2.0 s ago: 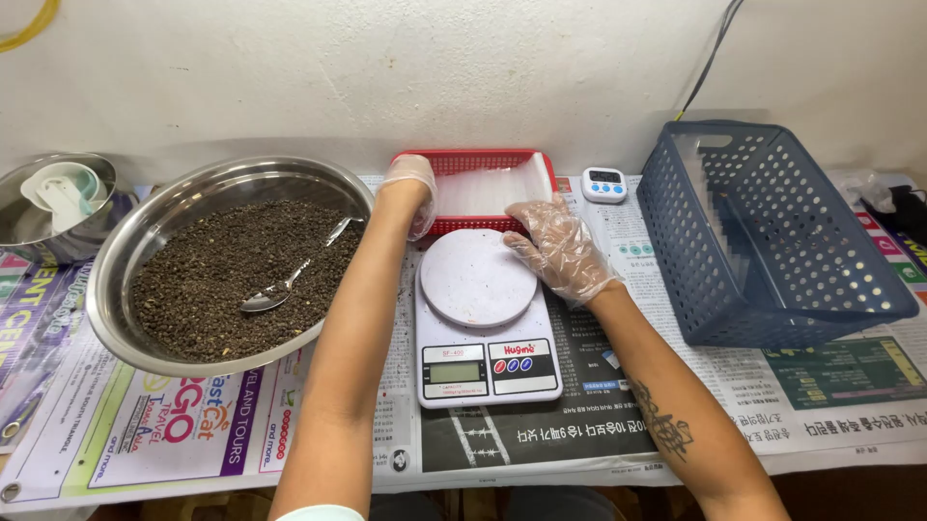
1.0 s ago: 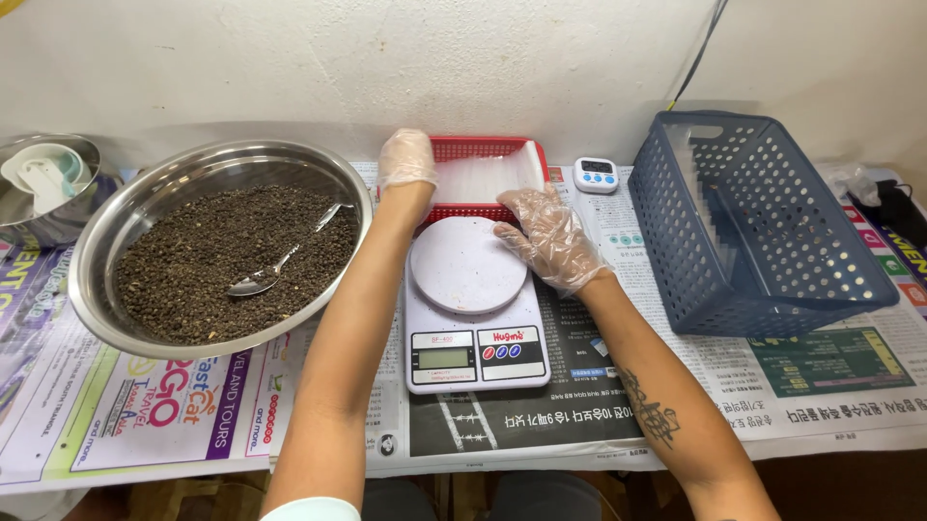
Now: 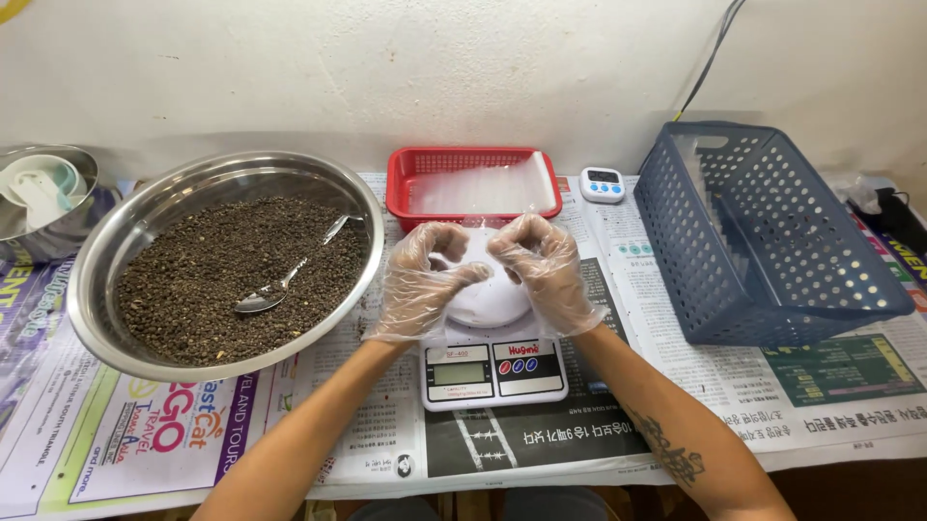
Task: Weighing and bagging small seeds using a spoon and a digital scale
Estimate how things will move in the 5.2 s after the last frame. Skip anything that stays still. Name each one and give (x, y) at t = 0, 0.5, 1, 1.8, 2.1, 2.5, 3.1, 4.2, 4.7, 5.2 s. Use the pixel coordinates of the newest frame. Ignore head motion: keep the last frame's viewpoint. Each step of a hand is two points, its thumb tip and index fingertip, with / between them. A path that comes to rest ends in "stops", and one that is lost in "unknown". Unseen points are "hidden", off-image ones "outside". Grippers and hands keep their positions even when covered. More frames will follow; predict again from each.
metal spoon: (288, 276) (288, 276) (288, 276) (288, 276) (288, 276) (288, 276) (288, 276) (283, 279) (301, 268) (254, 209)
small clear plastic bag: (479, 246) (473, 257) (456, 238) (463, 249) (466, 242) (456, 256) (456, 264) (196, 203) (172, 201) (174, 211)
left hand: (493, 267)/(465, 247) (474, 252)/(469, 260) (446, 241)/(460, 245) (462, 259)/(459, 246) (491, 279)/(462, 222) (468, 257)/(462, 225) (465, 261)/(464, 252) (199, 218)/(182, 228) (180, 221)/(164, 231) (179, 225)/(159, 237)
right hand: (482, 238)/(492, 244) (474, 237)/(478, 238) (466, 245)/(479, 200) (463, 255)/(474, 251) (466, 248)/(475, 258) (445, 296)/(437, 263) (449, 305)/(441, 292) (304, 242)/(342, 260) (315, 252)/(305, 255) (281, 178)/(268, 180)

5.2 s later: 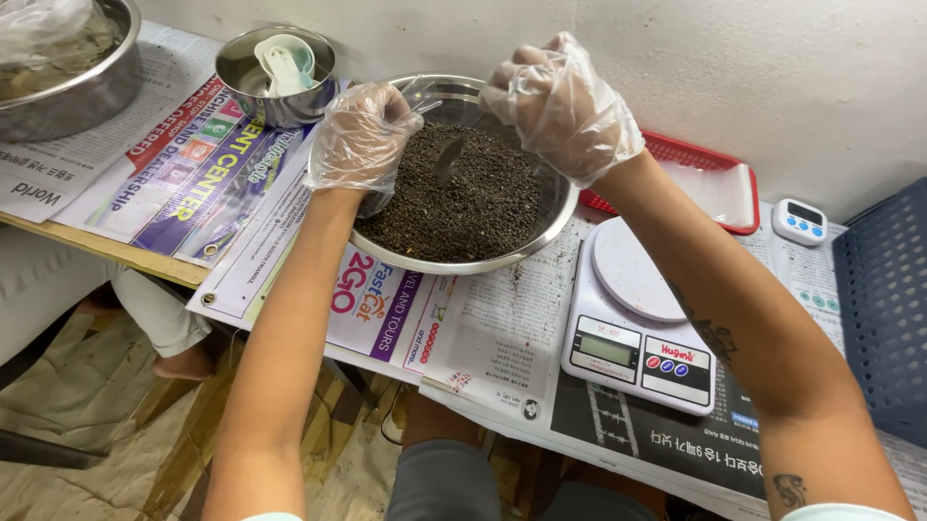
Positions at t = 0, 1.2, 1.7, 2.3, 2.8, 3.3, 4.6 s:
metal spoon: (468, 130) (473, 216) (434, 206) (460, 210) (488, 181) (534, 139) (513, 132)
small clear plastic bag: (416, 110) (414, 106) (398, 95) (418, 96) (427, 108) (433, 136) (450, 151)
left hand: (411, 124)/(398, 128) (409, 127)/(397, 131) (400, 94)/(389, 110) (408, 110)/(402, 119) (422, 128)/(413, 130) (427, 136)/(407, 142) (450, 170)/(429, 161)
right hand: (515, 107)/(504, 106) (479, 200)/(507, 198) (446, 182)/(480, 187) (471, 179)/(496, 180) (504, 161)/(531, 167) (550, 119)/(570, 125) (537, 118)/(551, 115)

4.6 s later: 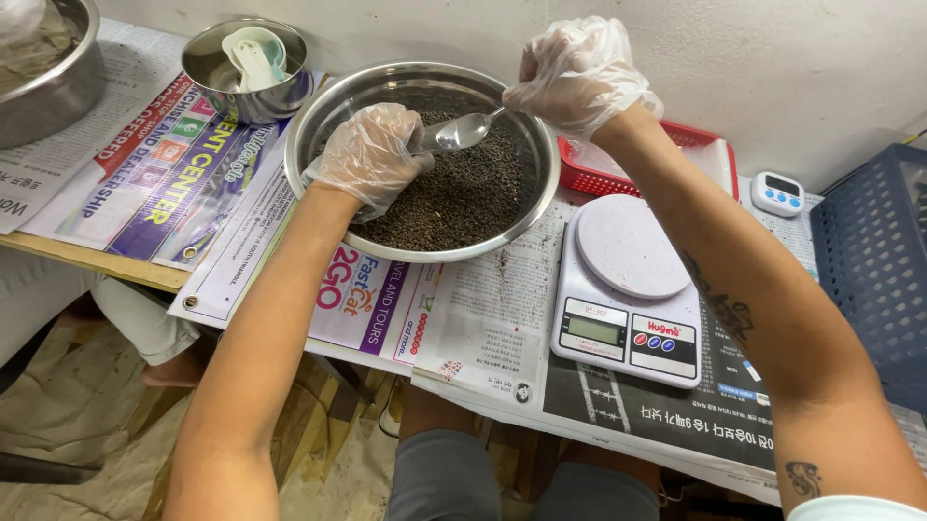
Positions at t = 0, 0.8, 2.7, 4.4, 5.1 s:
metal spoon: (492, 116) (529, 101) (514, 150) (509, 145) (509, 153)
small clear plastic bag: (430, 139) (391, 106) (402, 118) (416, 134) (418, 136)
left hand: (431, 158)/(410, 151) (324, 68)/(411, 104) (392, 79)/(432, 135) (389, 83)/(438, 164) (392, 89)/(440, 168)
right hand: (516, 100)/(530, 98) (536, 89)/(565, 84) (522, 130)/(547, 133) (513, 128)/(540, 116) (515, 133)/(541, 129)

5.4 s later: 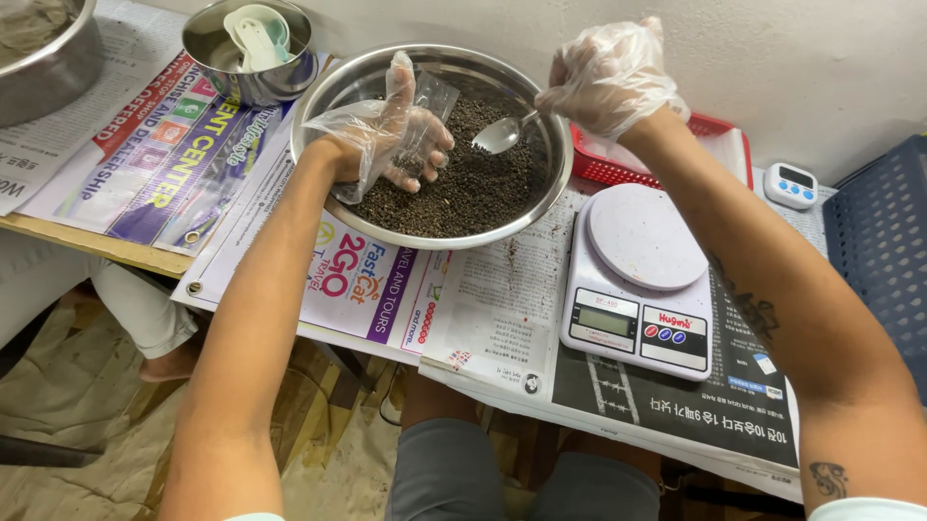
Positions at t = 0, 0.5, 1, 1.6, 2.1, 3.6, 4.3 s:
metal spoon: (527, 117) (526, 43) (514, 23) (499, 168) (490, 165) stops
small clear plastic bag: (427, 120) (430, 118) (427, 111) (493, 101) (709, 156) (670, 212) (667, 195)
left hand: (403, 67)/(446, 153) (409, 74)/(453, 155) (448, 103)/(453, 146) (504, 62)/(527, 53) (739, 162)/(725, 119) (664, 216)/(669, 207) (668, 225)/(656, 208)
right hand: (533, 104)/(555, 105) (544, 19)/(556, 20) (568, 7)/(558, 29) (549, 124)/(552, 133) (695, 156)/(710, 162) (664, 231)/(675, 224) (680, 216)/(687, 206)

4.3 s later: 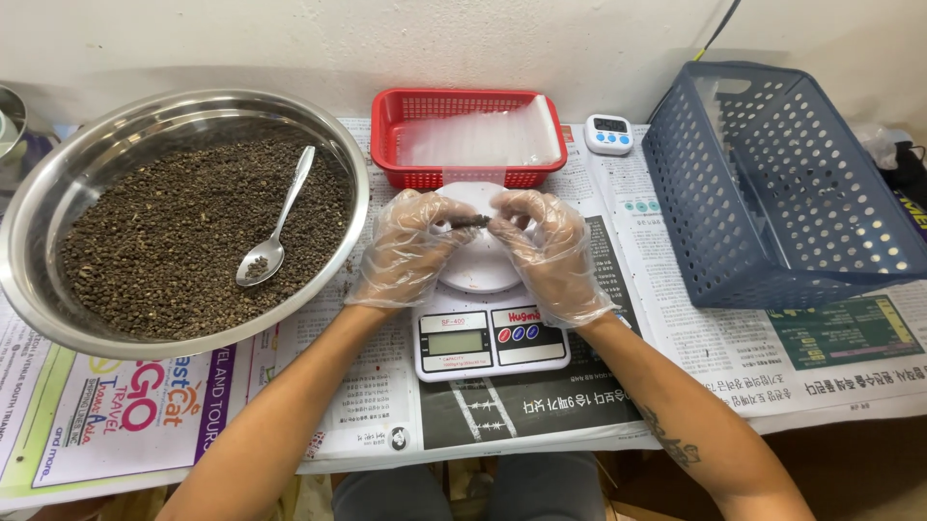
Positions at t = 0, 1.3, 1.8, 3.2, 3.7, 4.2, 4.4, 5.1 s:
small clear plastic bag: (471, 197) (492, 203) (489, 202) (472, 203) (478, 205) (481, 214) (473, 210) (484, 213)
left hand: (487, 225)/(472, 208) (468, 217)/(478, 208) (468, 211)/(462, 198) (461, 197)/(460, 213) (472, 212)/(469, 209) (467, 213)/(462, 210) (457, 208)/(454, 205) (468, 214)/(470, 216)
right hand: (483, 220)/(487, 207) (507, 204)/(495, 203) (502, 205)/(506, 184) (474, 219)/(483, 209) (485, 216)/(500, 186) (484, 221)/(508, 195) (492, 278)/(518, 270) (498, 322)/(496, 316)

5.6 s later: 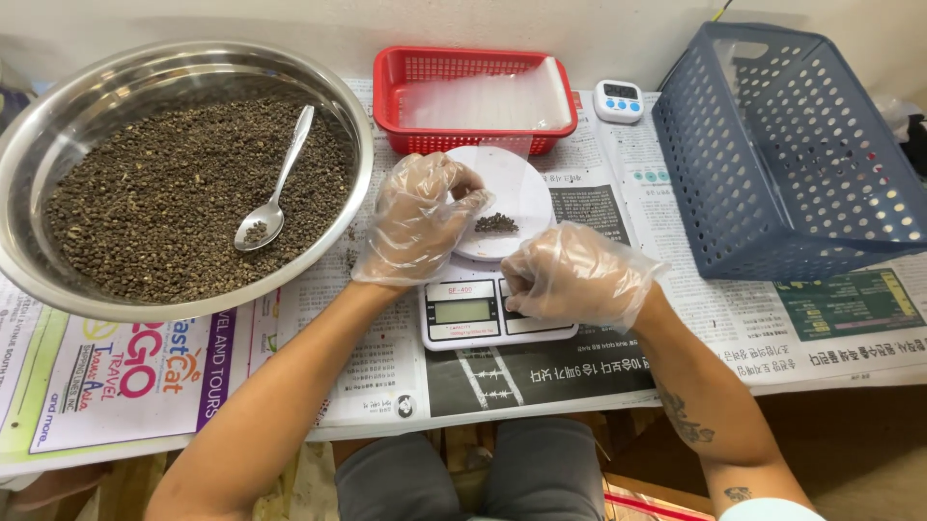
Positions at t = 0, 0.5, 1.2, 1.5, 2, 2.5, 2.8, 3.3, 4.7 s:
small clear plastic bag: (500, 192) (491, 197) (493, 199) (492, 195) (490, 198) (490, 198) (490, 198) (537, 185) (515, 183)
left hand: (471, 185)/(473, 195) (477, 194)/(469, 197) (478, 177)/(458, 151) (481, 189)/(446, 152) (466, 174)/(441, 145) (455, 181)/(432, 145) (459, 188)/(442, 158) (477, 198)/(460, 165) (506, 195)/(501, 209)
right hand: (515, 294)/(524, 300) (502, 245)/(516, 261) (520, 184)/(520, 192) (519, 208)/(524, 203) (518, 333)/(526, 313) (521, 294)/(517, 268) (506, 186)/(533, 164) (523, 176)/(531, 163) (509, 199)/(517, 187)

